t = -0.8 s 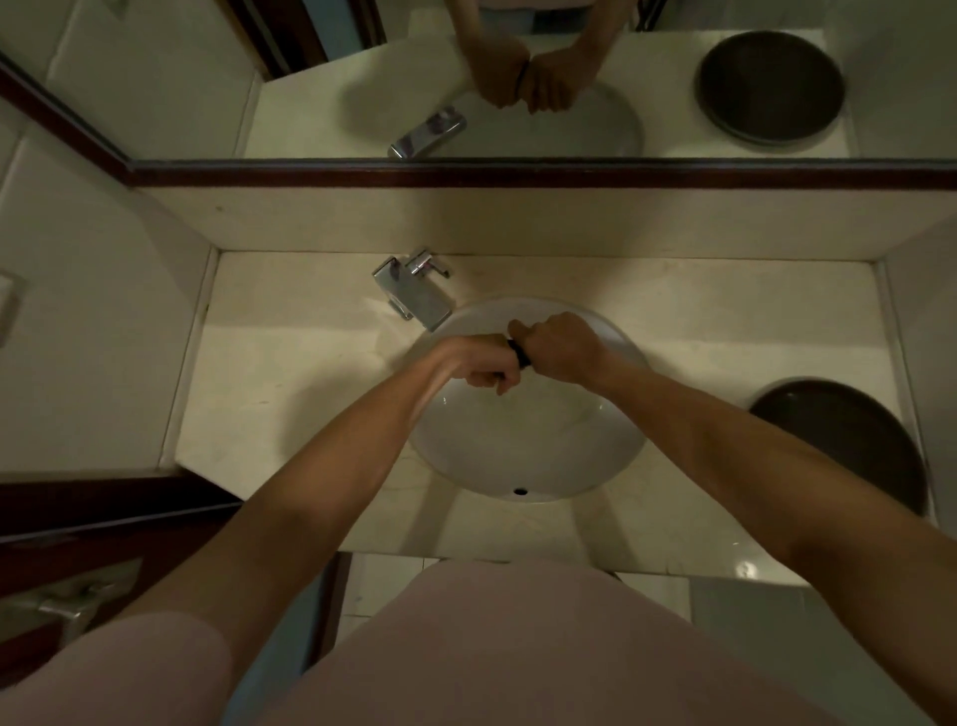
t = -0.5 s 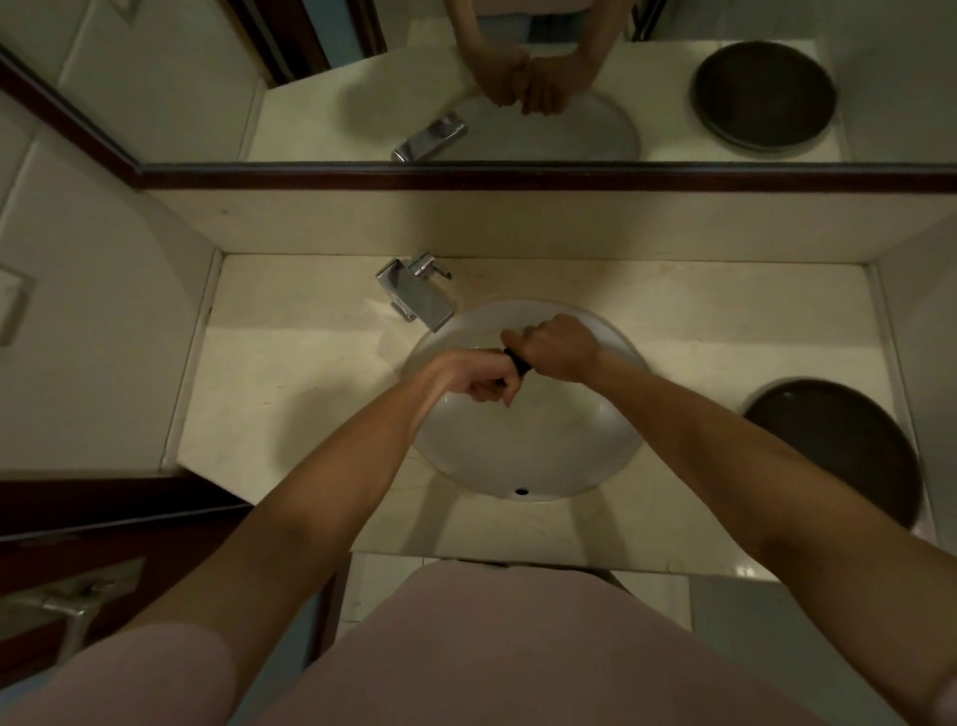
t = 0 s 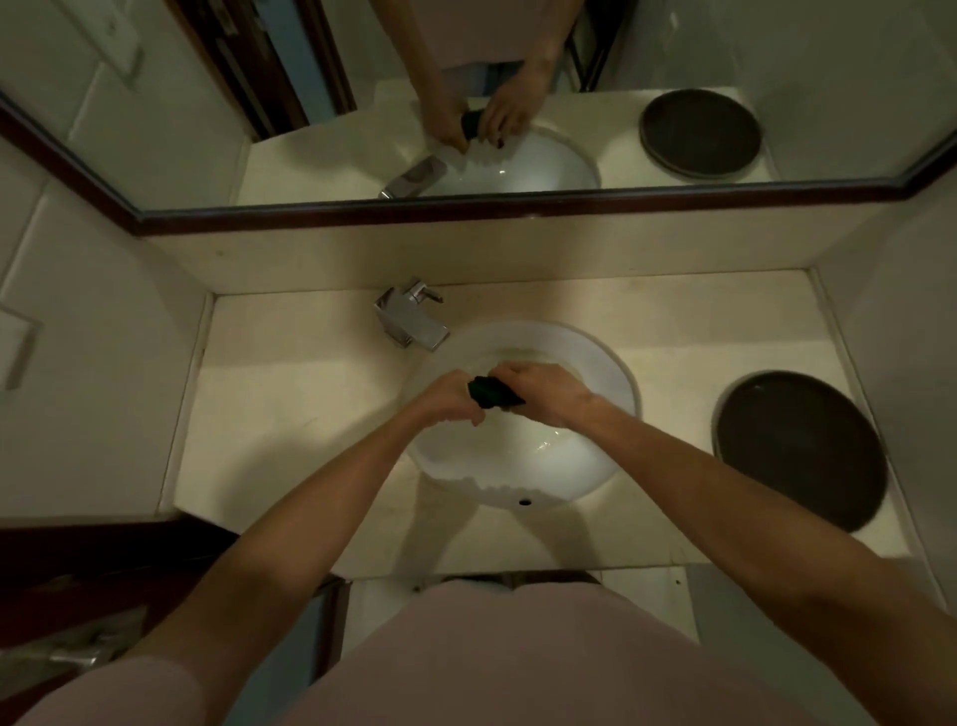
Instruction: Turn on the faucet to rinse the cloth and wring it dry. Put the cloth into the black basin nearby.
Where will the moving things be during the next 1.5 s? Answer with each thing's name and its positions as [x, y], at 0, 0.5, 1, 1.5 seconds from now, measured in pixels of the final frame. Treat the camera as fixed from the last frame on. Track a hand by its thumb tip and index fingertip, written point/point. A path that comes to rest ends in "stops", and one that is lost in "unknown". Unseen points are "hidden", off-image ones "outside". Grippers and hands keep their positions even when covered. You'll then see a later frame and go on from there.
dark green cloth: [493, 392] [581, 419] [820, 460] [794, 425]
left hand: [479, 424]/[477, 410] [556, 434]/[549, 413] [760, 501]/[749, 467] [727, 500]/[733, 464]
right hand: [505, 403]/[497, 380] [580, 425]/[595, 407] [797, 470]/[815, 440] [800, 438]/[804, 413]

